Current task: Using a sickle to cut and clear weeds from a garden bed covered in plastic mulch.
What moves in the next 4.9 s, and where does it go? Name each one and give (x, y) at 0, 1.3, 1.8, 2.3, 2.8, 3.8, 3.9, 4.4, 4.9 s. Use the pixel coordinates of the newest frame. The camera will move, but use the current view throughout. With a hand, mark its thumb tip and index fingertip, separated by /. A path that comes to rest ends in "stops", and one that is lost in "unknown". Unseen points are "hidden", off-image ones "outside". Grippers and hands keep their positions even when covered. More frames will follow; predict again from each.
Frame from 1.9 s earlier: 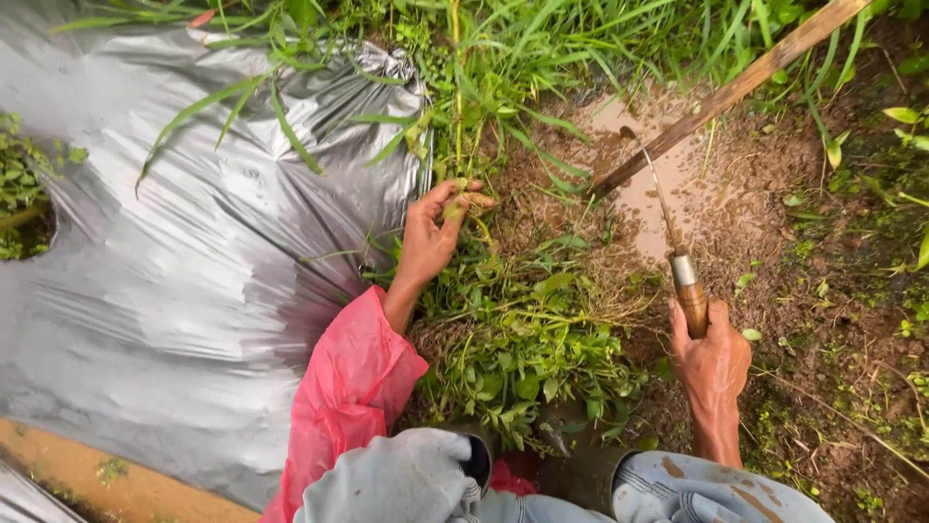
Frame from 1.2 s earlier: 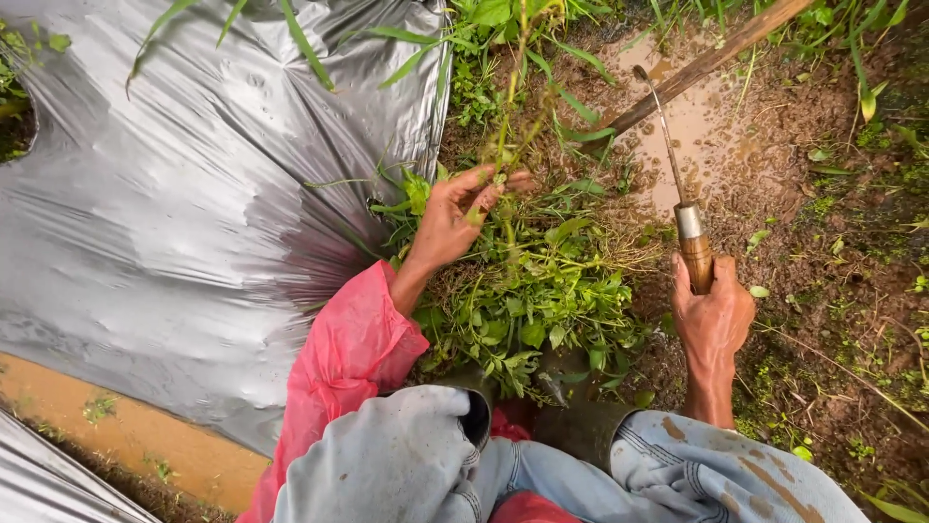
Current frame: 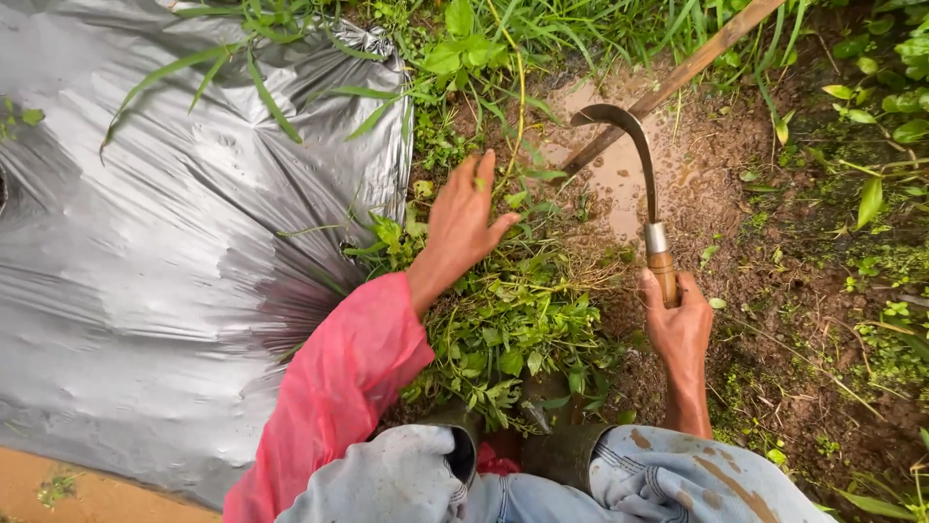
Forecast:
sickle with wooden handle: (653, 225) (609, 277) (655, 182) (632, 151) (602, 134) (607, 148) (555, 201) (587, 166) (551, 179)
long yellow-green vine stem: (520, 99) (539, 233) (568, 241) (546, 234) (546, 234) hidden hidden hidden hidden
left hand: (515, 216)/(490, 154) (515, 217)/(540, 171) (501, 274)/(507, 238) (515, 263)/(505, 245) (500, 269)/(499, 241) (494, 282)/(491, 252) (494, 281)/(492, 255) (492, 285)/(483, 265) (492, 288)/(488, 269)
right hand: (649, 279)/(659, 287) (632, 332)/(630, 331) (655, 224)/(626, 232) (613, 192)/(595, 204) (603, 165)/(579, 196) (599, 182)/(579, 207) (561, 239)/(570, 267) (595, 194)/(575, 226) (564, 214)/(562, 241)

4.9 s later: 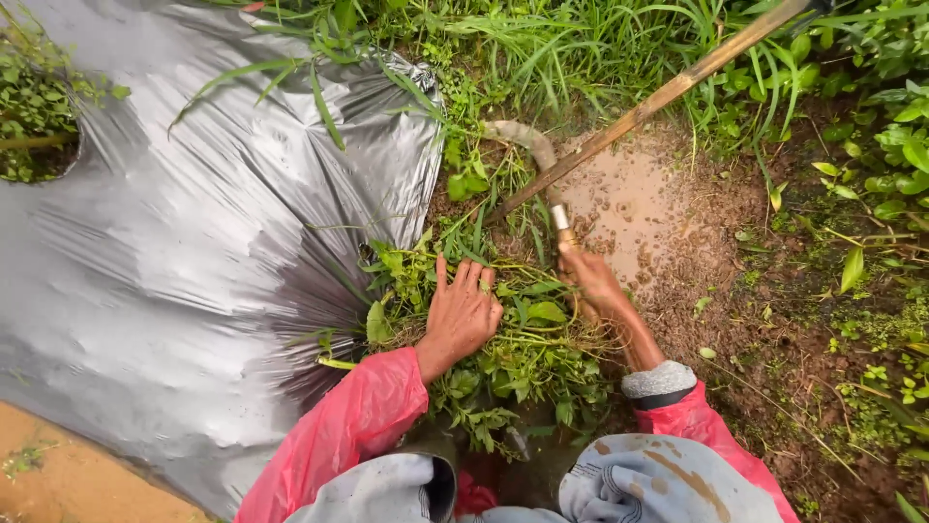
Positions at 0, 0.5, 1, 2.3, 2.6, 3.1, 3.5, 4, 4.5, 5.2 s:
sickle with wooden handle: (557, 211) (594, 170) (591, 172) (574, 207) (556, 224) (572, 224) (570, 206) (546, 229) (567, 187) (598, 243)
right hand: (565, 244)/(561, 270) (586, 204)/(568, 228) (590, 207)/(573, 233) (582, 239)/(580, 264) (570, 255)/(568, 282) (582, 259)/(577, 284) (578, 238)/(571, 267) (553, 246)/(551, 282) (577, 213)/(565, 242) (612, 276)/(605, 303)

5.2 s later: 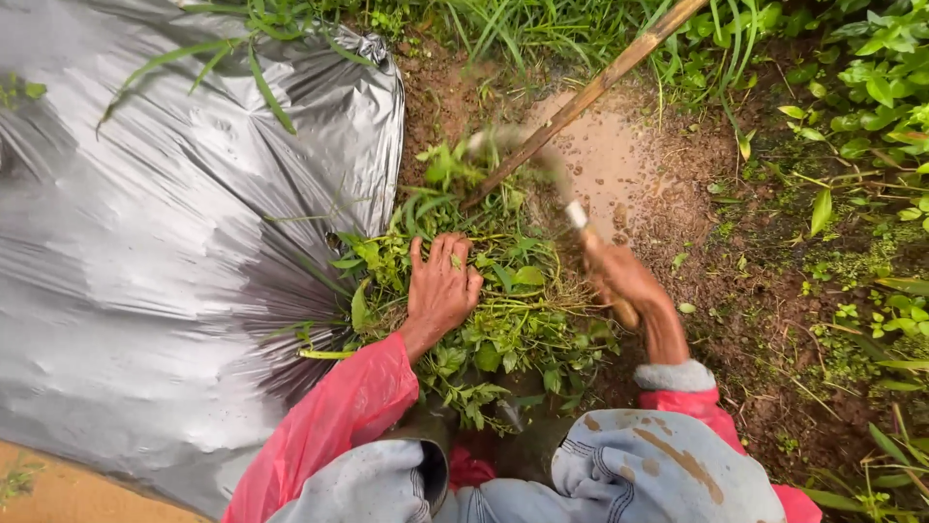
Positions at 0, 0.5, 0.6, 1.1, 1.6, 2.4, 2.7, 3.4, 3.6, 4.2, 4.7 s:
sickle with wooden handle: (572, 208) (605, 160) (547, 207) (590, 160) (565, 189) (562, 240) (613, 219) (585, 282) (605, 274) (653, 284) (708, 319)
bundle of cut green weeds: (472, 293) (467, 292) (469, 291) (470, 293) (472, 291) (474, 289) (476, 289) (493, 293) (493, 293) (475, 293) (470, 293)
long wooden stake: (584, 100) (584, 100) (584, 100) (584, 100) (584, 100) (584, 100) (584, 100) (531, 105) (521, 98) (496, 113) (496, 113)
left hand: (469, 269)/(469, 251) (469, 269)/(469, 251) (468, 270)/(466, 253) (469, 267)/(468, 251) (468, 269)/(467, 252) (474, 267)/(467, 246) (482, 257)/(469, 223) (504, 125)/(507, 111) (510, 116)/(520, 76) (508, 343)/(500, 245) (477, 345)/(500, 250)
right hand: (588, 239)/(585, 267) (594, 194)/(580, 214) (565, 243)/(566, 262) (584, 189)/(571, 214) (568, 219)/(564, 246) (577, 271)/(570, 291) (605, 259)/(603, 280) (593, 325)/(603, 341) (603, 317)/(608, 330) (641, 327)/(644, 314) (683, 364)/(706, 344)

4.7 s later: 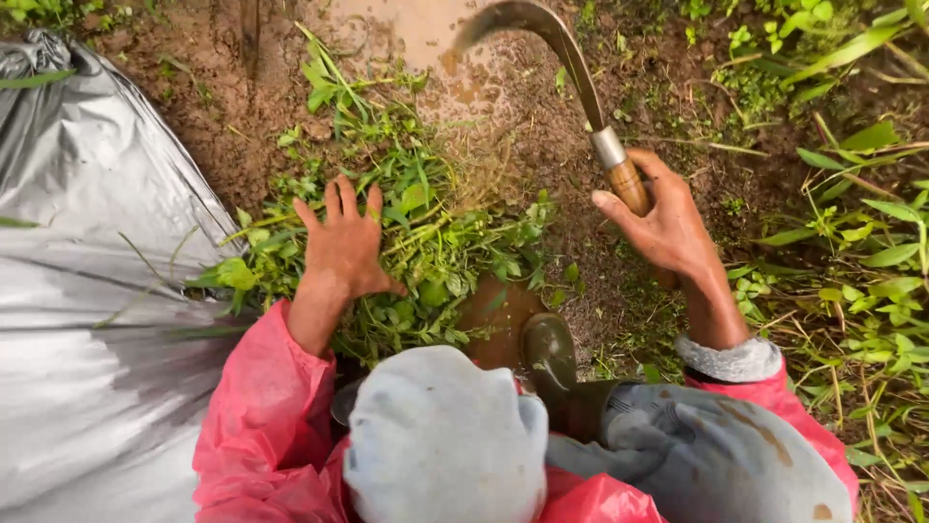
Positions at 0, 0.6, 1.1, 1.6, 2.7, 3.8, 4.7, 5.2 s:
sickle with wooden handle: (604, 139) (600, 193) (539, 211) (532, 265) (520, 283) (565, 242) (602, 222) (541, 266)
bundle of cut green weeds: (385, 240) (404, 256) (386, 282) (369, 287) (404, 264) (396, 221) (419, 229) (446, 224)
left hand: (409, 294)/(374, 189) (391, 318)/(322, 298) (429, 383)/(403, 373) (400, 308)/(377, 319) (410, 281)/(345, 293) (401, 254)/(344, 273) (427, 252)/(358, 252) (463, 245)/(387, 240)
right hand: (600, 202)/(615, 165) (604, 234)/(610, 208) (549, 239)/(546, 228) (542, 300)/(547, 295) (524, 307)/(530, 315) (569, 250)/(553, 277) (599, 236)/(584, 256) (549, 279)/(550, 303)

